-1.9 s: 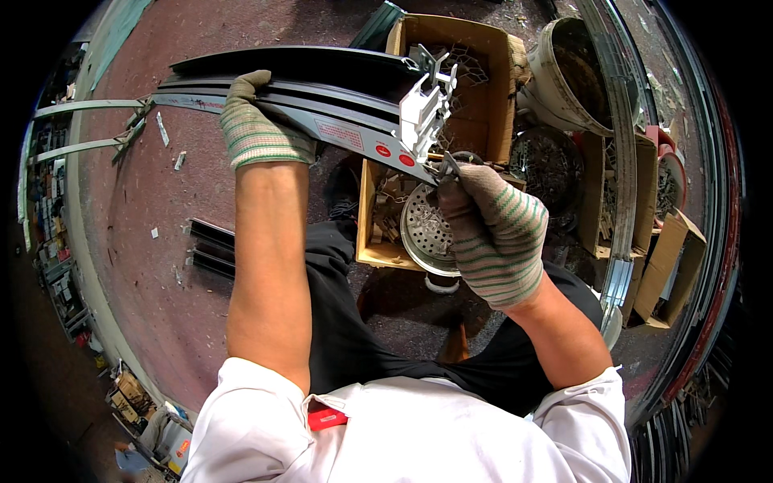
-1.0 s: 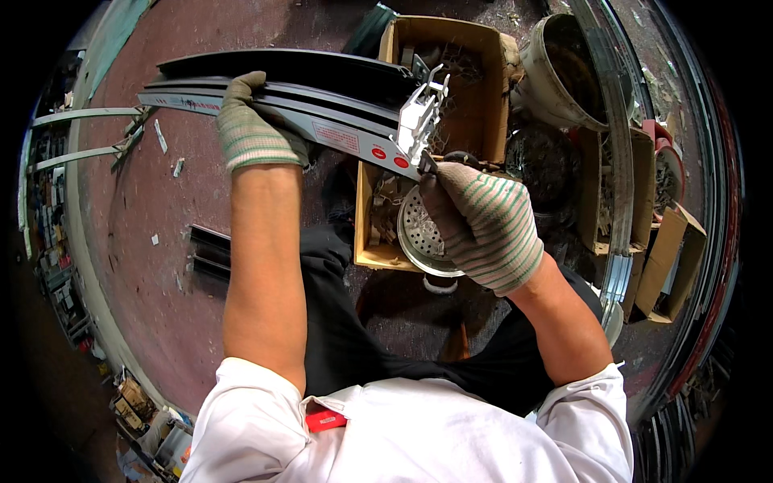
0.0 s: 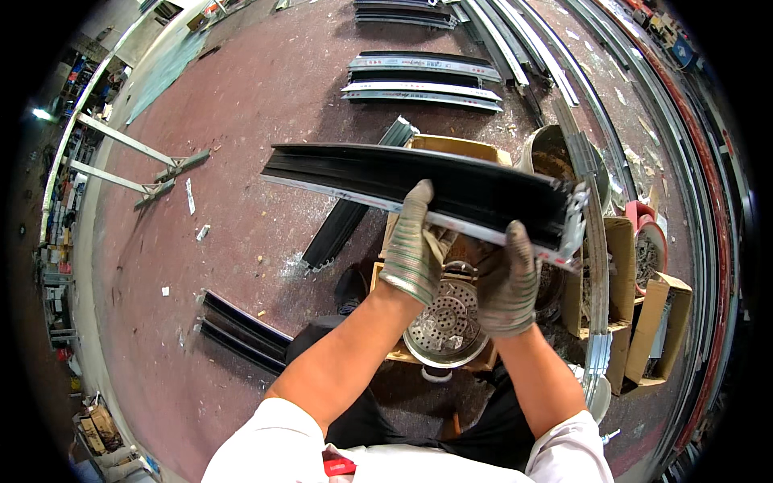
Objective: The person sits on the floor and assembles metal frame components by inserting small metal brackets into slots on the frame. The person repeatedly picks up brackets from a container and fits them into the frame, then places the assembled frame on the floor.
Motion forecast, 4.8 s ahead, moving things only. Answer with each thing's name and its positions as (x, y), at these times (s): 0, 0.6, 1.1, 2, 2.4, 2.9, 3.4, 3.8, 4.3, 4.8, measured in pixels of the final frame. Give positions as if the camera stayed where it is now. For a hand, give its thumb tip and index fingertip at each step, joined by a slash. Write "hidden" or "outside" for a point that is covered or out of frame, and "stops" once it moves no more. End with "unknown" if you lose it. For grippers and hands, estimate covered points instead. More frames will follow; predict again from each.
black aluminum frame profile: (429, 193) (517, 197) (556, 245) (376, 231) (343, 230) (341, 232) (344, 222) (349, 221) (352, 222) (356, 223)
small flat metal clip: hidden hidden hidden hidden hidden (451, 335) (462, 287) (424, 296) (412, 300) (407, 299)
left hand: (423, 187)/(435, 186) (425, 192)/(412, 180) (469, 273)/(461, 245) (361, 192)/(345, 195) (318, 193)/(309, 201) (315, 190)/(306, 196) (313, 183)/(313, 192) (319, 180)/(320, 190) unknown
right hand: (517, 224)/(501, 204) (636, 209)/(620, 197) (670, 223)/(658, 202) (466, 278)/(468, 272) (455, 345)/(463, 332) (452, 342)/(454, 334) (469, 288)/(468, 284) (420, 313)/(424, 298) (409, 316)/(415, 302) (406, 317)/(412, 304)

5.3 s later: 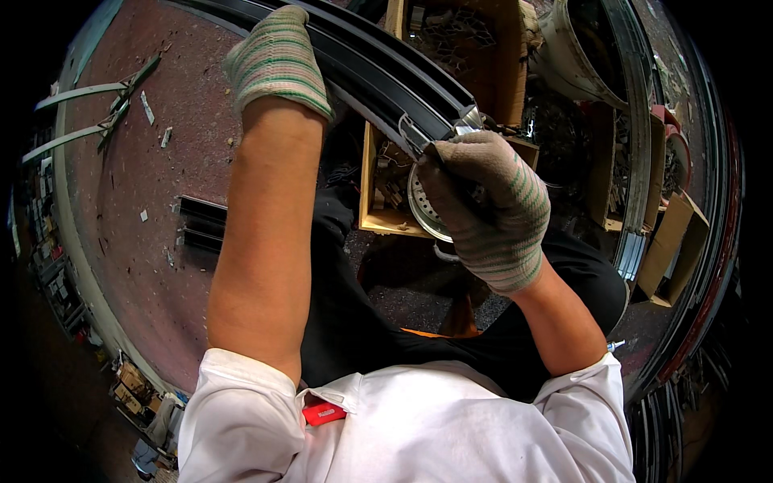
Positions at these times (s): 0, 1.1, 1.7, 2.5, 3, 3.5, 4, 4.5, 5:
black aluminum frame profile: (341, 58) (309, 47) (294, 47) (296, 39) (293, 40) (297, 44) (347, 46) (330, 47) (321, 45)
narrow silver corner bracket: hidden hidden hidden (622, 270) (622, 279) (658, 285) (568, 191) (487, 165) (484, 161)
small flat metal clip: (429, 147) (391, 125) hidden hidden hidden hidden hidden hidden hidden
left hand: (288, 10)/(291, 27) (284, 11)/(285, 29) (270, 16)/(273, 23) (277, 14)/(280, 21) (270, 15)/(275, 22) (268, 22)/(280, 22) (302, 16)/(303, 22) (282, 21)/(283, 33) (272, 18)/(273, 36)
right hand: (422, 177)/(430, 156) (399, 161)/(412, 143) (665, 233)/(669, 231) (609, 273)/(630, 275) (609, 280)/(630, 281) (647, 276)/(659, 288) (598, 234)/(580, 183) (538, 206)/(494, 163) (525, 192)/(487, 162)

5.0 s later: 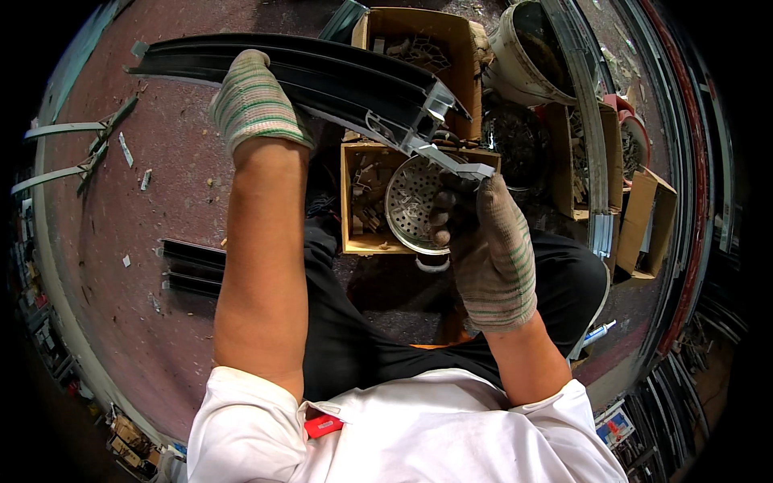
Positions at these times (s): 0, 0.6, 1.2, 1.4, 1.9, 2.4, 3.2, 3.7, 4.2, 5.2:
black aluminum frame profile: (304, 80) (294, 76) (297, 78) (289, 81) (264, 84) (276, 75) (305, 81) (303, 80) (296, 82) (291, 82)
narrow silver corner bracket: (453, 163) (426, 157) (419, 155) (405, 148) (321, 142) (326, 140) (378, 145) (394, 153) (400, 153) (385, 157)
wide silver corner bracket: hidden hidden hidden hidden hidden (605, 218) (615, 175) (473, 122) (465, 130) (439, 122)
left hand: (263, 55)/(261, 72) (251, 51)/(257, 69) (261, 52)/(257, 73) (253, 54)/(254, 69) (235, 58)/(237, 59) (238, 56)/(244, 60) (263, 51)/(264, 55) (265, 52)/(266, 63) (258, 54)/(260, 64) (255, 55)/(255, 62)
right hand: (490, 181)/(456, 166) (448, 159)/(422, 176) (436, 198)/(435, 171) (428, 199)/(424, 171) (557, 186)/(558, 179) (596, 220)/(617, 218) (604, 183)/(625, 181) (518, 133)/(490, 124) (507, 141)/(477, 141) (479, 128)/(458, 143)

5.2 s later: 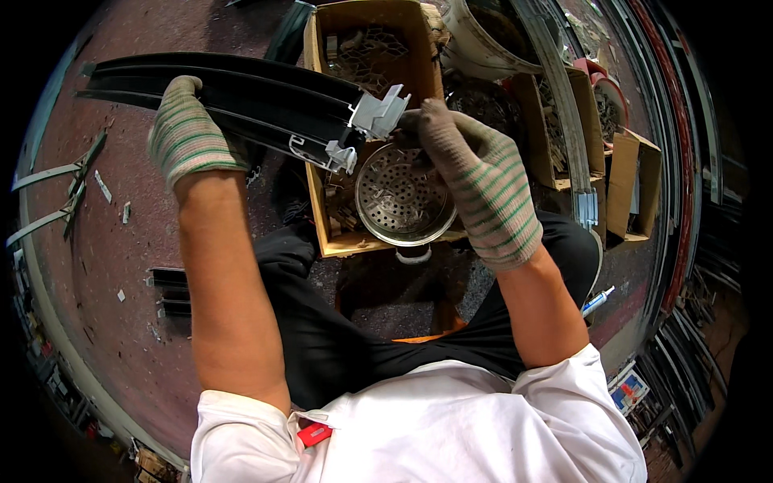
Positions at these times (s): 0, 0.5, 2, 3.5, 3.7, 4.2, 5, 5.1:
black aluminum frame profile: (236, 99) (240, 121) (214, 128) (288, 84) (296, 82) stops
narrow silver corner bracket: (342, 157) (338, 150) (311, 147) (314, 168) (325, 169) (336, 169) (337, 172) (337, 176)
wide silver corner bracket: (380, 114) (350, 127) (273, 130) (380, 76) (381, 77) (374, 80) (364, 85) (364, 87)
small flat metal clip: hidden hidden (415, 180) (406, 114) (394, 118) (393, 120) (396, 124) (398, 126)
left hand: (195, 80)/(198, 86) (193, 81)/(197, 85) (173, 91)/(179, 92) (190, 82)/(195, 87) (198, 80)/(204, 88) (200, 81)/(208, 86) (213, 75)/(215, 85) (213, 78)/(215, 87)
right hand: (421, 113)/(407, 132) (413, 149)/(399, 124) (422, 179)/(421, 180) (422, 130)/(415, 101) (419, 132)/(411, 105) (419, 131)/(397, 103) (410, 144)/(412, 122) (407, 151)/(411, 126)

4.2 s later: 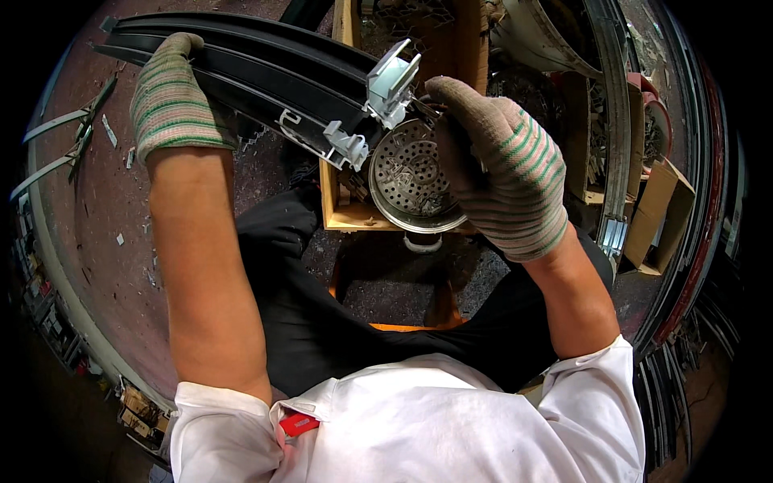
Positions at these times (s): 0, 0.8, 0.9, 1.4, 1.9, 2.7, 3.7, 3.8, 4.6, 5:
black aluminum frame profile: (248, 70) (245, 68) (248, 67) (250, 84) (251, 91) (120, 143) (200, 207) (202, 207) (220, 201) (220, 201)
black aluminum frame profile: (307, 13) (307, 13) (307, 13) (307, 13) (307, 13) (307, 13) (307, 13) (307, 13) (307, 13) (291, 47)
narrow silver corner bracket: (347, 145) (347, 150) (347, 154) (323, 184) (326, 190) (215, 154) (269, 227) (270, 226) hidden hidden
wide silver corner bracket: (393, 80) (366, 91) (367, 95) (333, 127) (328, 144) (110, 179) (264, 205) (266, 205) (246, 179) hidden
small flat metal clip: (424, 106) (427, 112) (429, 116) (416, 155) (409, 159) hidden hidden hidden hidden hidden
left hand: (192, 36)/(203, 41) (206, 30)/(211, 40) (207, 32)/(212, 42) (207, 39)/(219, 44) (215, 43)/(223, 49) (109, 119)/(115, 118) (208, 209)/(216, 215) (211, 210)/(218, 217) (260, 77)/(252, 85) (256, 83)/(240, 77)
right hand: (455, 124)/(433, 87) (441, 141)/(448, 114) (435, 149)/(445, 119) (422, 194)/(434, 162) (413, 197)/(423, 160) (415, 126)/(407, 112) (424, 156)/(419, 145) (423, 157)/(418, 145) (411, 169)/(413, 154) (410, 188)/(420, 176)

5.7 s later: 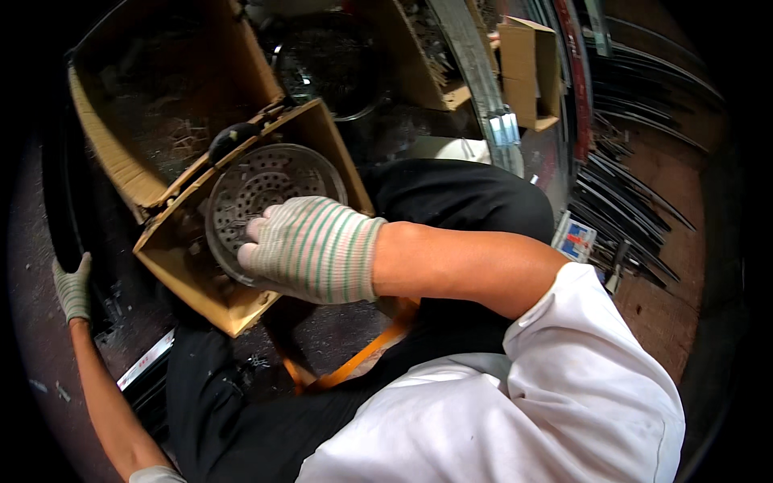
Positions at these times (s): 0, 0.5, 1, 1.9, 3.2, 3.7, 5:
black aluminum frame profile: (65, 205) (37, 277) (62, 304) outside (79, 402) (70, 423) (73, 348)
left hand: (88, 250)/(70, 244) (48, 261)/(61, 263) (109, 242)/(135, 228) unknown
right hand: (279, 277)/(276, 259) (248, 304)/(239, 271) (214, 411)/(160, 282) (344, 410)/(217, 341) (314, 220)/(308, 219) (288, 207)/(292, 194) (318, 235)/(295, 189)

